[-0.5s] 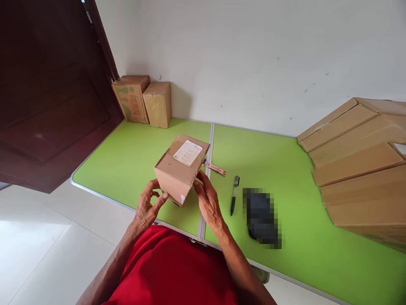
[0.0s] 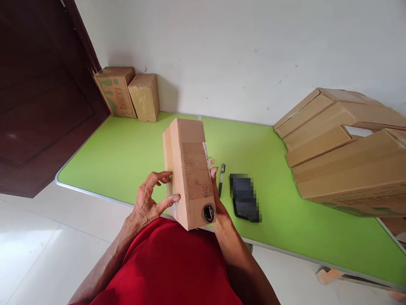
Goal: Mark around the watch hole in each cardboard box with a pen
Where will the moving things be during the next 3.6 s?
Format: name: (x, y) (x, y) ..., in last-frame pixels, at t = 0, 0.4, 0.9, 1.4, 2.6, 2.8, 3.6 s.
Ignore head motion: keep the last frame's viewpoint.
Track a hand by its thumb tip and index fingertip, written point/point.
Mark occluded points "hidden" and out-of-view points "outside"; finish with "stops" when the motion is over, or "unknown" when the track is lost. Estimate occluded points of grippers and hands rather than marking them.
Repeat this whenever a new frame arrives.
small cardboard box with white label and watch hole: (189, 172) (184, 199) (169, 172) (198, 201) (189, 188) (196, 187) (188, 183)
black and clear pen: (221, 180) (221, 180) (221, 180) (221, 180) (221, 180) (222, 176) (252, 197)
left hand: (178, 195)/(172, 174) (174, 211)/(180, 169) (161, 169)/(159, 165) (176, 178)/(173, 171) (179, 162)/(166, 150) (191, 175)/(170, 149) (198, 189)/(177, 155)

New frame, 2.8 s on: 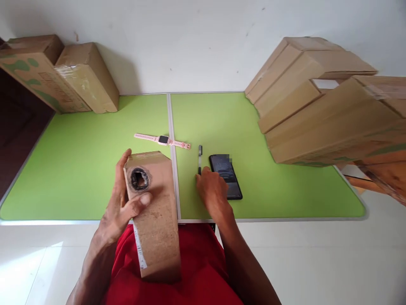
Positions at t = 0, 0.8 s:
left hand: (153, 188)/(130, 151) (166, 202)/(141, 157)
right hand: (200, 177)/(199, 177) (161, 188)/(154, 183)

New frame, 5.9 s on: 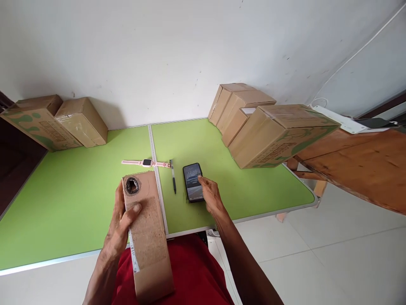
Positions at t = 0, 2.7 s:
small cardboard box with white label and watch hole: (148, 233) (209, 98)
left hand: (138, 199)/(130, 180) (171, 125)/(168, 128)
right hand: (190, 174)/(192, 178) (178, 121)/(183, 122)

